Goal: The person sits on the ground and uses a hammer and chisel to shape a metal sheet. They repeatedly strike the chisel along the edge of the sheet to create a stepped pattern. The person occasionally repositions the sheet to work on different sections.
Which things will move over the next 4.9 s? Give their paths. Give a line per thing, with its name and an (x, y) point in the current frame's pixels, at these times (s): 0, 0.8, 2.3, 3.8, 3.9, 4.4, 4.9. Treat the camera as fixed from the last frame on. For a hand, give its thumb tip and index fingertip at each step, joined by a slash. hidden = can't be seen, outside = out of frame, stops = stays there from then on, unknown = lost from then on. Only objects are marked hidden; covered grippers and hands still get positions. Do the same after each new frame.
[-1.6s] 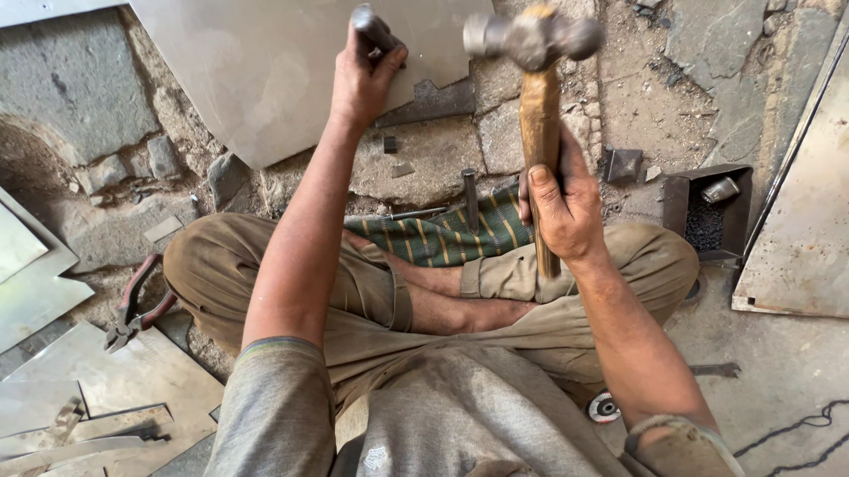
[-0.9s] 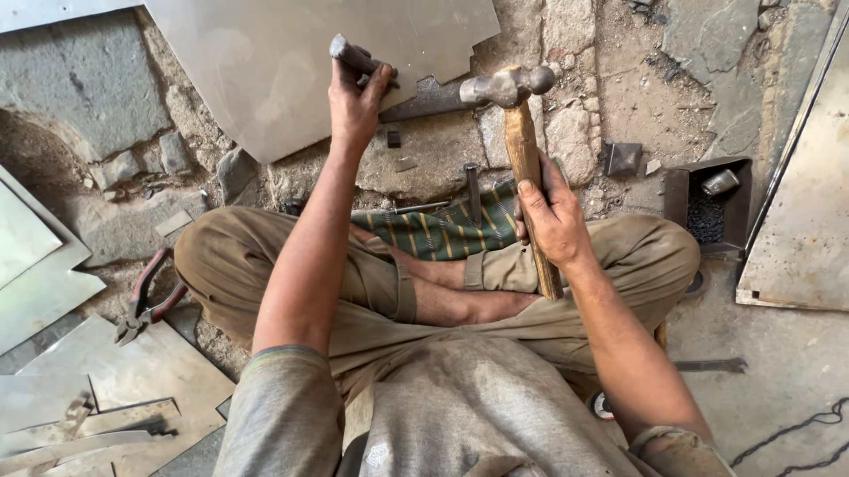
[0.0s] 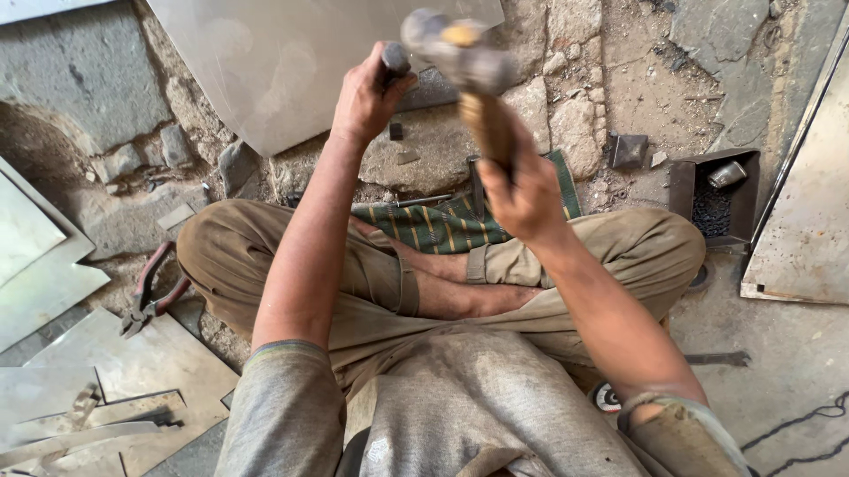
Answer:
ball-peen hammer with wooden handle: (486, 117) (559, 208) (567, 201) (604, 159) (603, 149) (705, 82) (596, 221)
thick steel chisel: (391, 65) (291, 69) (340, 40) (410, 41) (408, 40) (444, 48) (379, 121)
large notched metal sheet: (312, 60) (394, 35) (437, 24) stops
left hand: (410, 77)/(393, 62) (321, 82)/(305, 85) (350, 46)/(316, 28) (421, 48)/(403, 27) (421, 48)/(404, 28) (454, 58)/(441, 44) (397, 126)/(384, 113)
right hand: (483, 154)/(497, 98) (562, 198)/(561, 177) (560, 213)/(558, 190) (583, 186)/(574, 164) (579, 180)/(570, 156) (580, 178)/(606, 130) (576, 199)/(566, 207)

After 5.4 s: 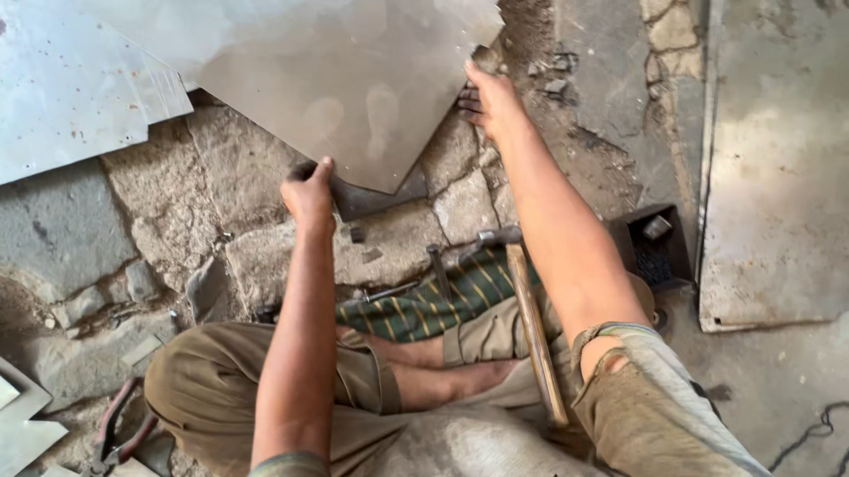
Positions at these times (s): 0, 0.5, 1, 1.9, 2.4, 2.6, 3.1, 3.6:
ball-peen hammer with wooden handle: (528, 311) (528, 311) (528, 311) (528, 311) (528, 311) (491, 312) (470, 332) (405, 351)
thick steel chisel: (302, 172) (274, 295) stops
thin steel punch: (393, 290) (393, 290) (393, 290) (393, 290) (361, 262) (347, 249) (308, 214) (311, 221)
large notched metal sheet: (352, 80) (356, 132) (294, 151) (268, 172) stops
left hand: (331, 157)/(326, 159) (233, 160)/(230, 164) (297, 215)/(294, 213) (263, 223)/(263, 228) (371, 267)/(369, 258) (380, 274)/(378, 265) (319, 199)/(304, 195) (330, 204)/(314, 201)
right hand: (468, 67)/(466, 79) (413, 150)/(412, 158) (364, 232)/(357, 219) (419, 277)/(436, 269) (467, 274)/(497, 240) (481, 284)/(506, 246) (477, 319)/(482, 316) (446, 338)/(452, 310)

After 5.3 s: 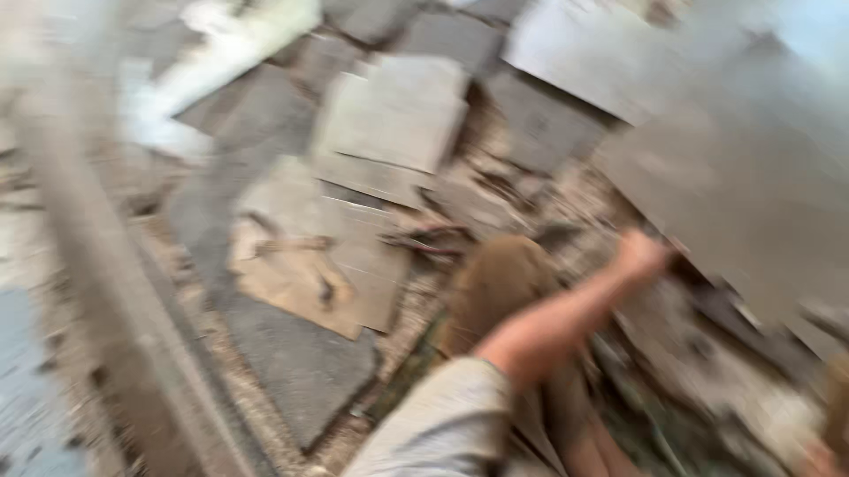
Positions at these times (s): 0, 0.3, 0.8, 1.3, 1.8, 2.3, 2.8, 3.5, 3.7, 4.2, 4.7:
ball-peen hammer with wooden handle: (836, 411) (848, 406) (798, 381) outside outside outside outside outside outside outside (828, 474)
thin steel punch: hidden (638, 221) (652, 221) (627, 214) (644, 278) (645, 291) (636, 278) (657, 278) (700, 299) (745, 329) (625, 278)
large notched metal sheet: (736, 219) (715, 207) (717, 217) (699, 219) (726, 270) (723, 277) (714, 267) (721, 269) (721, 269) (721, 269) (732, 254)
left hand: (679, 239)/(651, 235) (667, 236)/(644, 227) (685, 234)/(673, 216) (663, 227)/(643, 223) (667, 293)/(655, 295) (667, 307)/(659, 310) (659, 289)/(649, 286) (667, 281)/(663, 276) (714, 296)/(701, 283) (753, 344)/(749, 330) (661, 281)/(653, 282)
right hand: (797, 391)/(804, 389) (848, 464)/(845, 467) (796, 429)/(791, 442) outside outside outside outside outside outside outside outside

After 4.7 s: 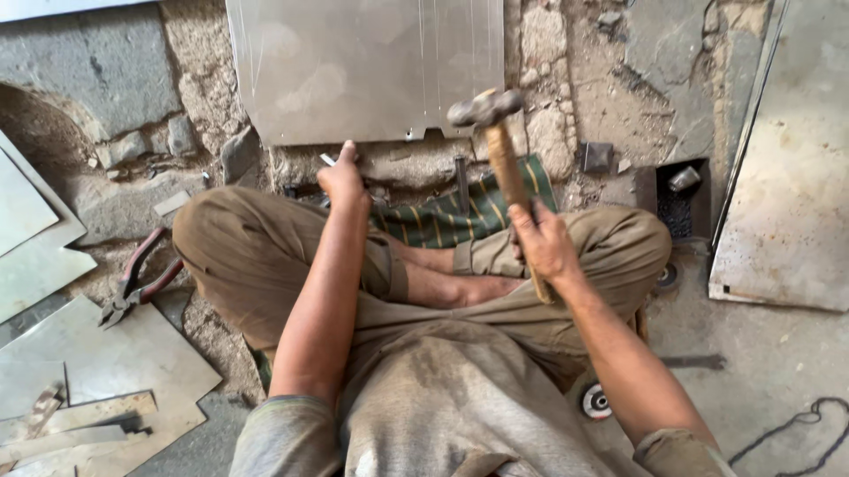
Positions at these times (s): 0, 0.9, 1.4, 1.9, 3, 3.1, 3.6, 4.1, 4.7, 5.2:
ball-peen hammer with wooden handle: (509, 179) (527, 190) (557, 224) (555, 225) (550, 203) (605, 182) (524, 176) (536, 142) (520, 160) (538, 214)
thin steel punch: (329, 162) (282, 137) (346, 141) (320, 157) (388, 123) (396, 119) (398, 117) (321, 116) (322, 101) (374, 128)
large notched metal sheet: (367, 69) (381, 55) (435, 66) (416, 82) (422, 82) (422, 82) (422, 82) (439, 48) (440, 50) (468, 73)
left hand: (351, 138)/(350, 142) (300, 111)/(306, 119) (365, 140)/(361, 149) (345, 154)/(344, 159) (391, 109)/(382, 110) (407, 115)/(395, 112) (399, 112)/(400, 108) (351, 122)/(341, 124) (353, 100)/(348, 101) (394, 137)/(389, 142)
right hand: (517, 209)/(513, 218) (534, 209)/(527, 228) (563, 225)/(545, 246) (563, 222)/(546, 244) (560, 242)/(535, 248) (594, 259)/(565, 249) (527, 210)/(524, 221) (546, 204)/(531, 200) (526, 194)/(520, 207) (544, 224)/(529, 245)

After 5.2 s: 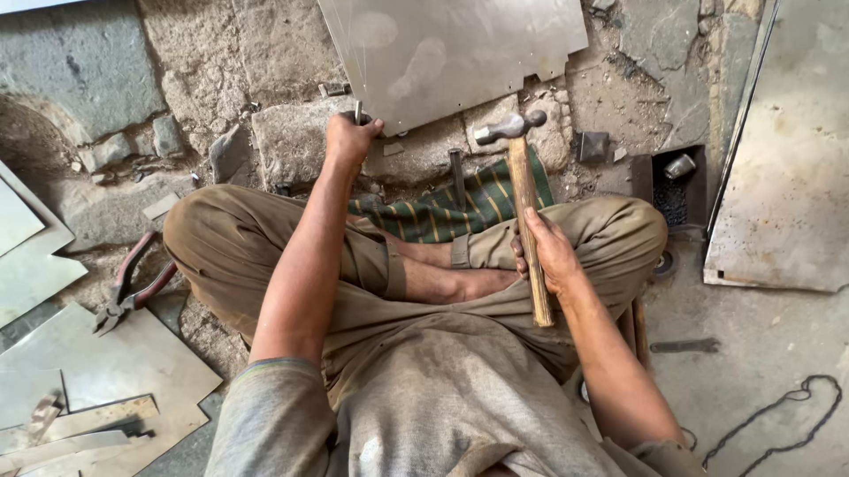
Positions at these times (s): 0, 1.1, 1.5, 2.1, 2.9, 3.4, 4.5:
ball-peen hammer with wooden handle: (524, 199) (561, 166) (480, 161) (533, 135) (496, 170) (546, 265) (546, 265)
thin steel punch: (358, 115) (385, 108) (406, 112) (351, 93) (354, 53) hidden hidden
large notched metal sheet: (451, 56) (456, 52) (456, 52) (460, 28) (465, 9) (567, 19) (269, 20)
left hand: (379, 125)/(375, 130) (394, 98)/(386, 97) (425, 119)/(417, 110) (379, 102)/(372, 105) (387, 64)/(370, 60) (518, 158)/(519, 163) (267, 92)/(274, 118)
right hand: (531, 210)/(518, 231) (567, 220)/(541, 225) (498, 202)/(504, 199) (534, 210)/(521, 204) (507, 188)/(515, 199) (621, 211)/(588, 201) (467, 92)/(469, 78)

